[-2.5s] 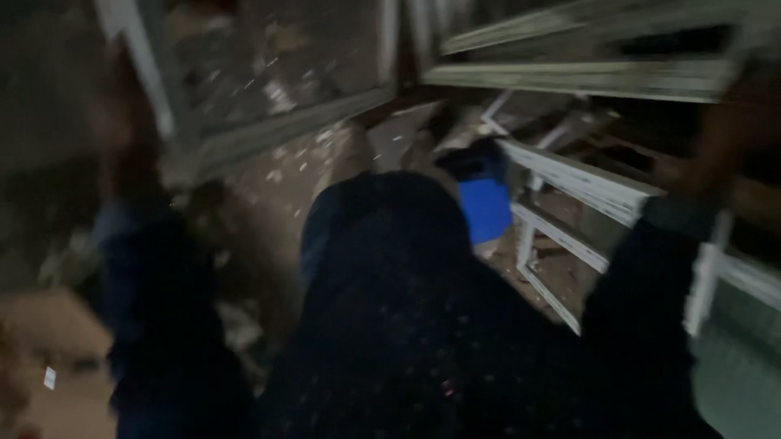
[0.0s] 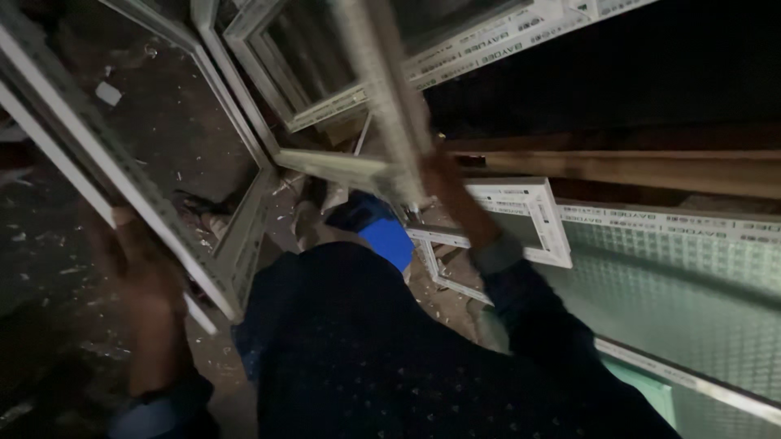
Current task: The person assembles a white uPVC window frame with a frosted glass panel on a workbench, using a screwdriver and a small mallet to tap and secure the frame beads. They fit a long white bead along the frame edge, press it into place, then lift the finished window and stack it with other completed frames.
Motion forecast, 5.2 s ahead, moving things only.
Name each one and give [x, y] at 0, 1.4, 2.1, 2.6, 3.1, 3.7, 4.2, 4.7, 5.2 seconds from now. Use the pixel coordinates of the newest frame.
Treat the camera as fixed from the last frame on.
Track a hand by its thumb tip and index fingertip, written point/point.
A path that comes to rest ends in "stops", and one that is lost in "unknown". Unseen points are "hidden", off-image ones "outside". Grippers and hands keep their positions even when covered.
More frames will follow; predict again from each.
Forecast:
white uPVC window frame: [128, 183] [53, 121] [11, 130] [34, 104] [24, 36] [19, 38] [7, 34] outside [4, 24]
white uPVC window frame: [153, 152] [81, 102] [44, 110] [69, 88] [65, 21] [62, 12] [50, 30] [40, 27] [49, 20]
white uPVC window frame: [317, 79] [142, 74] [76, 82] [105, 63] [103, 6] [101, 5] [87, 13] [82, 15] [87, 4]
white uPVC window frame: [390, 30] [211, 41] [138, 78] [150, 68] [139, 49] [147, 49] [137, 63] [127, 66] [138, 46]
white uPVC window frame: hidden [436, 4] outside outside outside outside [255, 9] [255, 5] outside
left hand: [117, 214]/[102, 185] [225, 198]/[149, 157] [197, 207]/[114, 143] [230, 194]/[139, 134] [255, 181]/[170, 120] [280, 201]/[218, 131] [272, 210]/[215, 148] [270, 204]/[210, 143] [273, 191]/[215, 127]
right hand: [421, 145]/[417, 158] [324, 182]/[325, 145] outside [346, 134]/[352, 112] [289, 200]/[273, 153] outside unknown

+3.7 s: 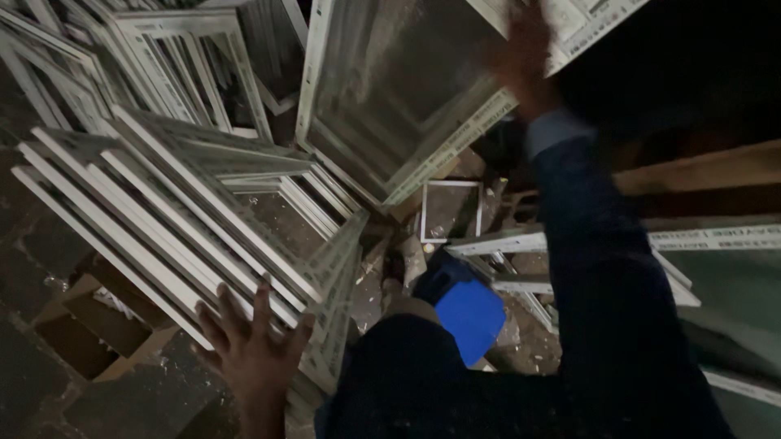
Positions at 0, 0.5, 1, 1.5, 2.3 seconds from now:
white uPVC window frame: [226, 232] [224, 241] [219, 245] [221, 232] [208, 245]
white uPVC window frame: [256, 205] [253, 209] [252, 207] [256, 204] [230, 220]
white frame with mesh screen: [409, 79] [384, 88] [355, 99] [322, 111] [248, 162]

